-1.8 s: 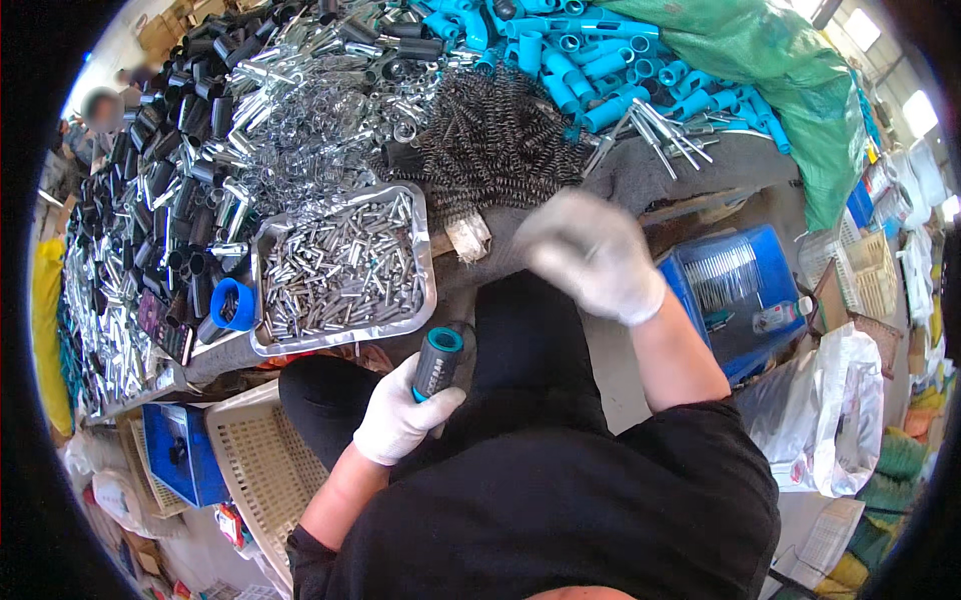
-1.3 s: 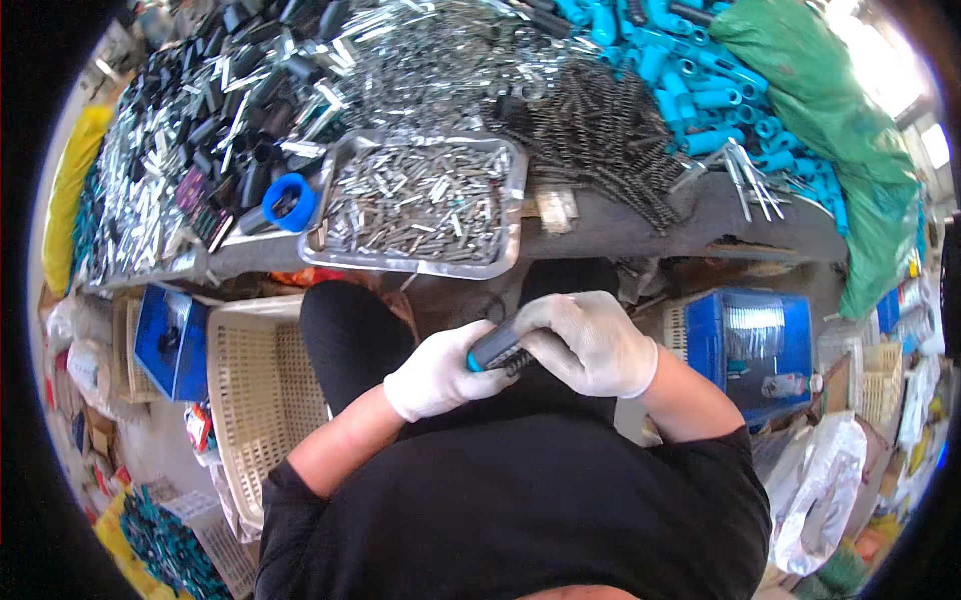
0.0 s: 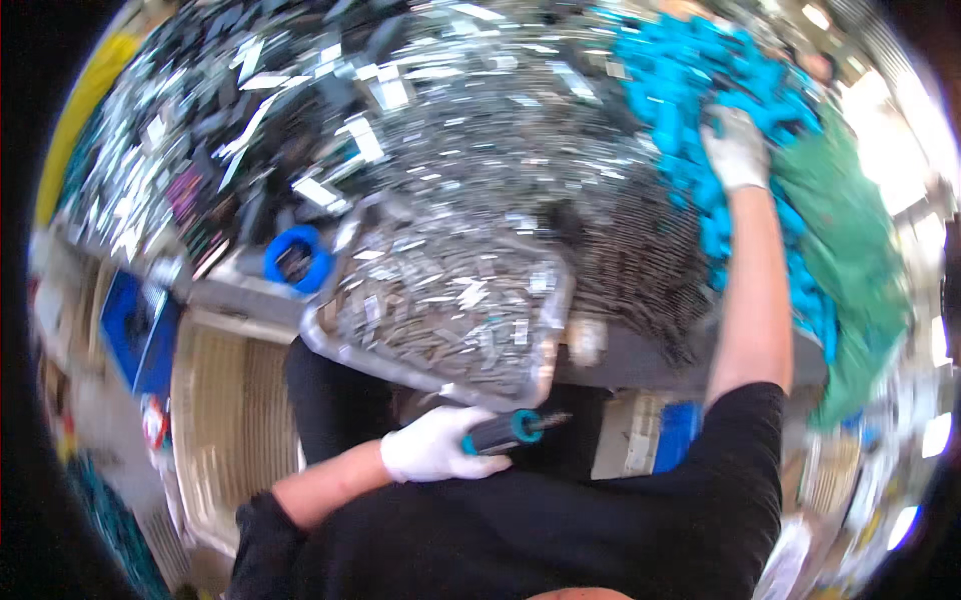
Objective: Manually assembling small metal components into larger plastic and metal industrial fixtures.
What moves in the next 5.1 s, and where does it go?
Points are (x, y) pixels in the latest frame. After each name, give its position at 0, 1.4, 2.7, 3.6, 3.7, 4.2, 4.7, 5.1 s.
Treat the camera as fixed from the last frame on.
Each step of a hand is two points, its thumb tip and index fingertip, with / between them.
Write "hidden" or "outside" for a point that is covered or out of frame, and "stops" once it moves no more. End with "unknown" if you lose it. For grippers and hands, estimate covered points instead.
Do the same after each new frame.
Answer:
black and teal barrel with steel tube: (495, 435) (434, 491) (415, 475) (391, 455) (430, 480) (436, 476) (433, 471) (439, 449)
teal pistol-grip handle: (721, 120) (501, 514) (493, 438) (455, 455) (488, 503) (550, 486) (541, 481) (525, 445)
left hand: (504, 468)/(502, 434) (449, 528)/(443, 508) (414, 488)/(410, 471) (416, 470)/(417, 452) (430, 489)/(437, 471) (446, 490)/(450, 473) (449, 485)/(447, 464) (437, 461)/(430, 446)
right hand: (708, 131)/(714, 113) (530, 560)/(524, 508) (480, 476)/(488, 431) (536, 554)/(503, 546) (528, 528)/(491, 512) (626, 455)/(592, 427) (609, 506)/(590, 463) (520, 485)/(530, 438)

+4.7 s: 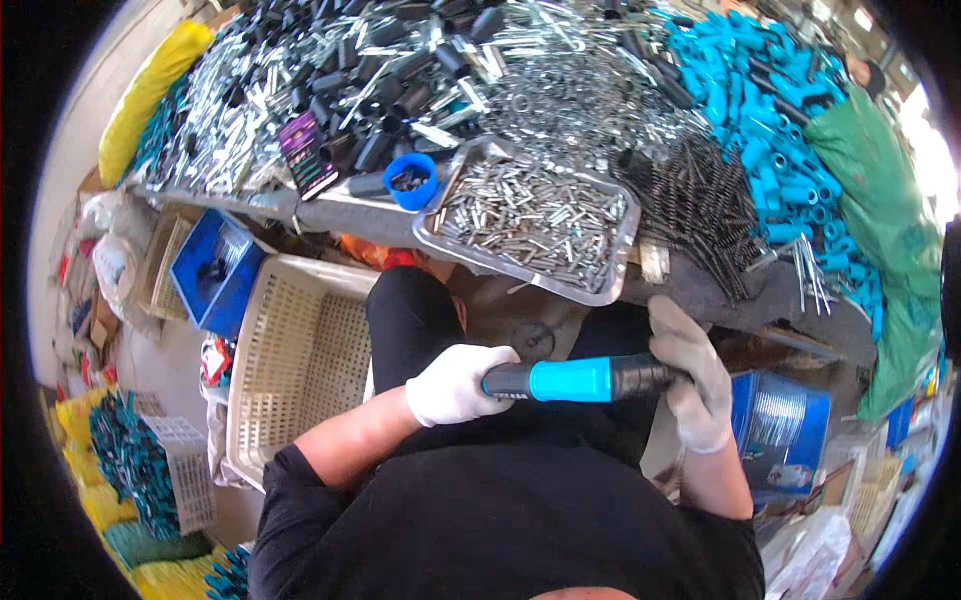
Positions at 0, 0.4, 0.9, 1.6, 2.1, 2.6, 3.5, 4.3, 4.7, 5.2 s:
black and teal barrel with steel tube: (503, 381) (511, 368) (446, 308) (362, 268) (393, 226) (376, 276) (357, 276) (388, 248) (391, 264) (404, 292)
teal pistol-grip handle: (608, 378) (593, 355) (582, 325) (409, 327) (424, 304) (416, 351) (404, 356) (431, 323) (437, 329) (445, 334)
metal tray of steel pins: (529, 219) (529, 219) (529, 219) (545, 219) (533, 223) (523, 264) (517, 264) (530, 235) (524, 222) (527, 220)
heap of black coil springs: (701, 207) (701, 207) (701, 207) (701, 207) (701, 207) (701, 207) (701, 207) (701, 207) (688, 185) (681, 171)
left hand: (516, 398)/(518, 374) (507, 380)/(502, 363) (404, 328)/(378, 267) (394, 264)/(397, 270) (426, 229)/(428, 231) (411, 281)/(408, 282) (385, 286)/(381, 279) (418, 256)/(412, 260) (419, 265)/(429, 268) (439, 315)/(441, 290)
right hand: (673, 384)/(654, 343) (586, 390)/(598, 347) (561, 366)/(559, 325) (653, 267)/(650, 256) (628, 279)/(620, 245) (616, 314)/(623, 287) (603, 314)/(607, 284) (637, 272)/(632, 242) (673, 241)/(670, 182) (690, 206)/(688, 140)

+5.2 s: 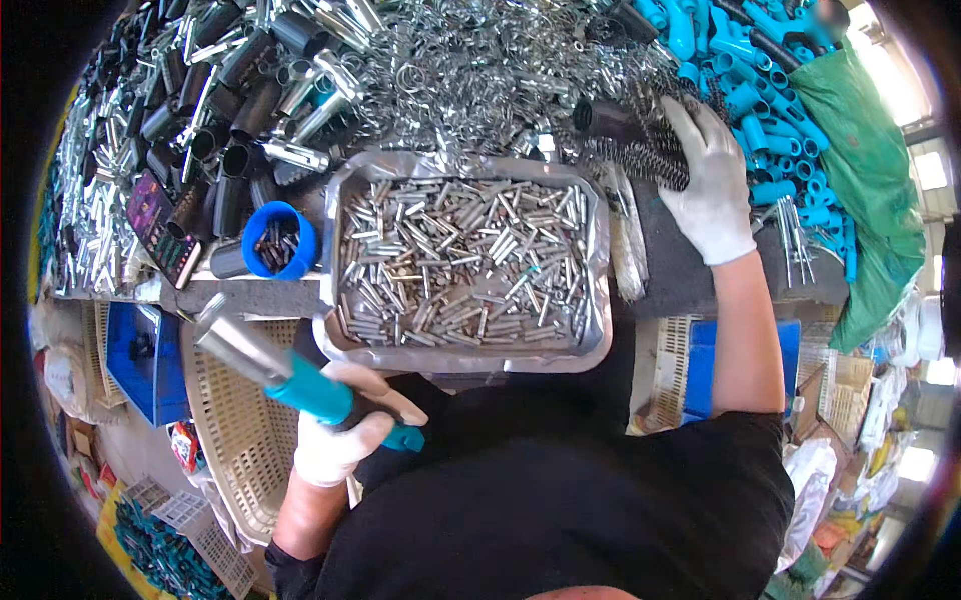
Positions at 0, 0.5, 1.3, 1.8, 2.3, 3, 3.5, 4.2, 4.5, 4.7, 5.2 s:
black and teal barrel with steel tube: (333, 402) (382, 357) (432, 309) (410, 317) (348, 356) (256, 356) (145, 284) (159, 272) (162, 267) (166, 301) (215, 381)
teal pistol-grip handle: (401, 438) (434, 428) (457, 419) (434, 419) (408, 436) (322, 427) (213, 338) (222, 337) (227, 335) (230, 361) (270, 420)
metal tray of steel pins: (464, 261) (464, 261) (469, 250) (468, 231) (423, 262) stops
heap of black coil springs: (658, 135) (671, 130) (658, 178) stops
smartphone with purple screen: (162, 229) (162, 229) (162, 229) (162, 229) (162, 229) (162, 229) (162, 229) (173, 241) (178, 242) (177, 270) (217, 346)
left hand: (386, 419)/(376, 377) (436, 375)/(438, 344) (471, 345)/(461, 336) (452, 351)/(446, 335) (396, 378)/(401, 353) (288, 365)/(297, 354) (162, 271)/(167, 269) (178, 270)/(181, 266) (187, 268)/(185, 264) (188, 300)/(183, 295) (232, 369)/(227, 365)
right hand: (667, 177)/(671, 98) (683, 157)/(692, 88) (564, 323)/(569, 267) (557, 311)/(559, 257) (477, 256)/(466, 192) (524, 288)/(503, 265) (531, 262)/(509, 246) (501, 263)/(479, 249) (492, 263)/(467, 248) stops

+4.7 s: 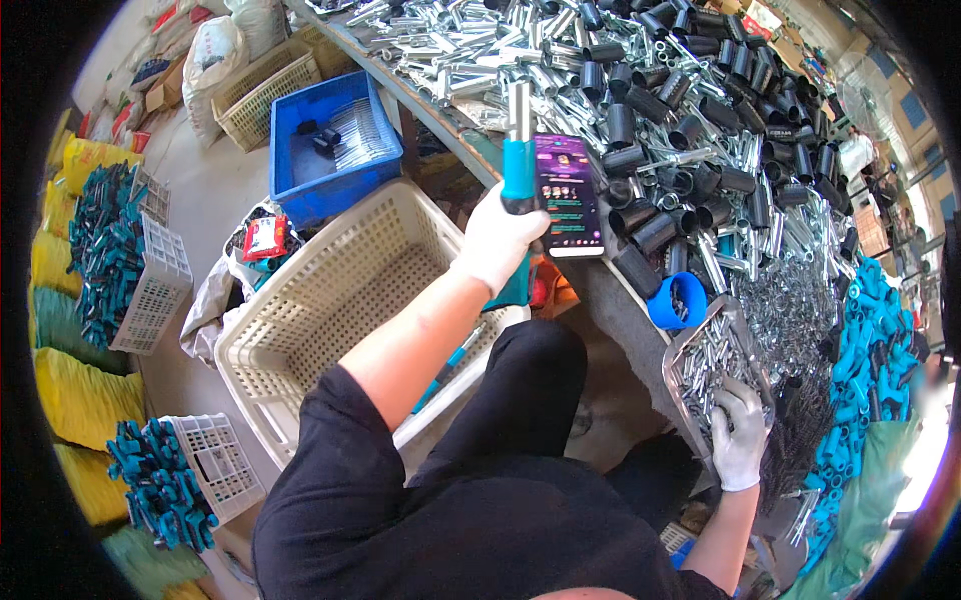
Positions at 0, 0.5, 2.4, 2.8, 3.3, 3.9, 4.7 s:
black and teal barrel with steel tube: (518, 187) (441, 269) (405, 392) (412, 403) (412, 409) (414, 412) (539, 245)
teal pistol-grip handle: (510, 288) (452, 348) (403, 457) (408, 464) hidden hidden (540, 328)
smartphone with purple screen: (568, 195) (492, 260) hidden hidden hidden hidden hidden
black plastic sleeve: (637, 271) (637, 271) (637, 271) (637, 271) (637, 271) (637, 271) (671, 234)
left hand: (545, 218)/(535, 206) (474, 284)/(467, 275) (423, 404)/(411, 399) (428, 416)/(418, 410) (427, 420)/(416, 415) (428, 423)/(415, 415) (564, 268)/(564, 259)
right hand: (720, 413)/(721, 398) (723, 410)/(723, 395) (676, 321)/(687, 275) (646, 242)/(620, 217) (668, 202)/(649, 177) (681, 205)/(672, 165) (671, 244)/(676, 206)

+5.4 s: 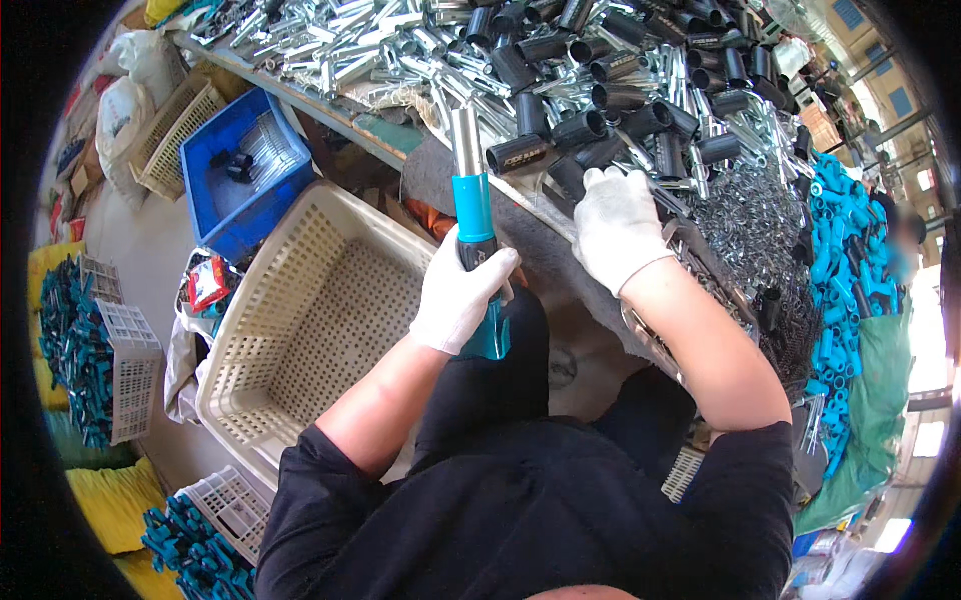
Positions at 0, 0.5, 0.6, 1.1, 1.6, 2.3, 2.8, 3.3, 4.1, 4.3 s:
black and teal barrel with steel tube: (475, 232) (466, 246) (470, 251) (556, 243) (623, 386) (651, 447) (683, 438) (679, 425) (654, 444) (527, 389)
teal pistol-grip handle: (486, 336) (492, 354) (501, 358) (552, 351) (571, 478) (595, 520) (643, 515) (637, 506) (627, 529) (538, 491)
flat metal blade: (557, 195) (549, 178) (545, 176) (729, 225) (732, 372) (676, 448) (669, 446) (674, 441) (758, 390) (712, 349)
left hand: (511, 255)/(498, 249) (509, 262)/(508, 261) (512, 265)/(515, 259) (591, 263)/(583, 247) (645, 392)/(635, 377) (654, 484)/(657, 433) (680, 490)/(693, 406) (671, 475)/(682, 404) (668, 456)/(672, 427) (540, 378)/(553, 376)
right hand: (590, 218)/(594, 211) (565, 205)/(573, 196) (556, 200)/(567, 190) (729, 250)/(710, 237) (718, 402)/(720, 396) (679, 473)/(676, 463) (674, 472)/(685, 455) (671, 465)/(691, 451) (742, 414)/(754, 407) (712, 377)/(722, 361)

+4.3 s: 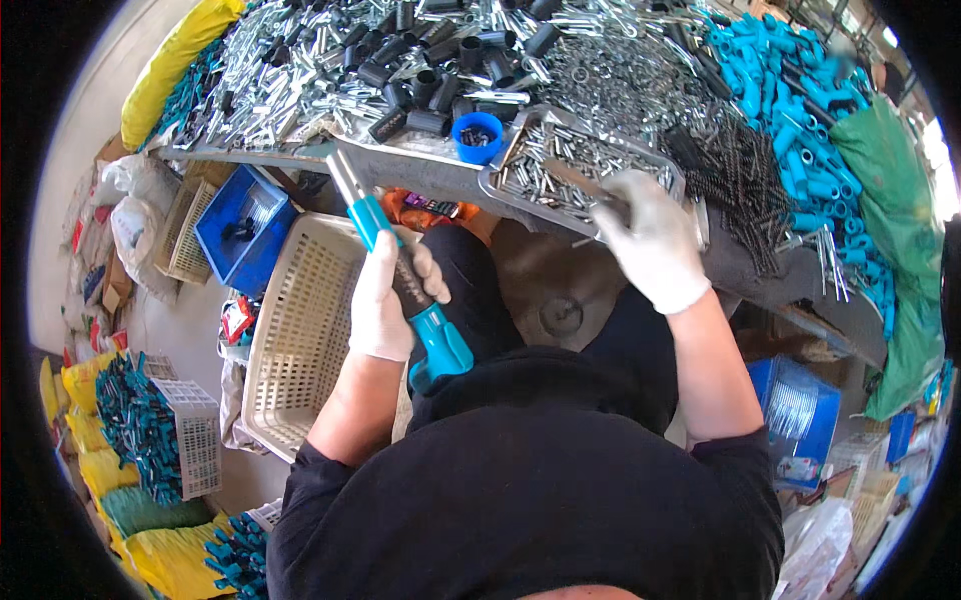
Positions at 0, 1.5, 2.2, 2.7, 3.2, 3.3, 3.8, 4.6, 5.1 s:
black and teal barrel with steel tube: (384, 247) (448, 222) (461, 216) (461, 216) (544, 271) (559, 294) (527, 341) (538, 348) (549, 342)
teal pistol-grip handle: (440, 354) (465, 306) (486, 285) (470, 281) (471, 336) (473, 351) (394, 332) (428, 333) (462, 323)
small steel insert: hidden hidden hidden (739, 111) (676, 177) (631, 258) (601, 330) hidden hidden
left hand: (381, 231)/(414, 240) (465, 214)/(466, 215) (468, 200)/(475, 211) (481, 217)/(478, 196) (566, 279)/(574, 267) (585, 302)/(585, 299) (570, 357)/(558, 333) (561, 368)/(557, 343) (560, 362)/(560, 341)
right hand: (597, 208)/(607, 191) (661, 125)/(677, 96) (750, 118)/(742, 113) (744, 112)/(741, 111) (698, 176)/(685, 156) (654, 262)/(640, 246) (611, 329)/(608, 318) (607, 336)/(601, 327) (606, 351)/(604, 339)

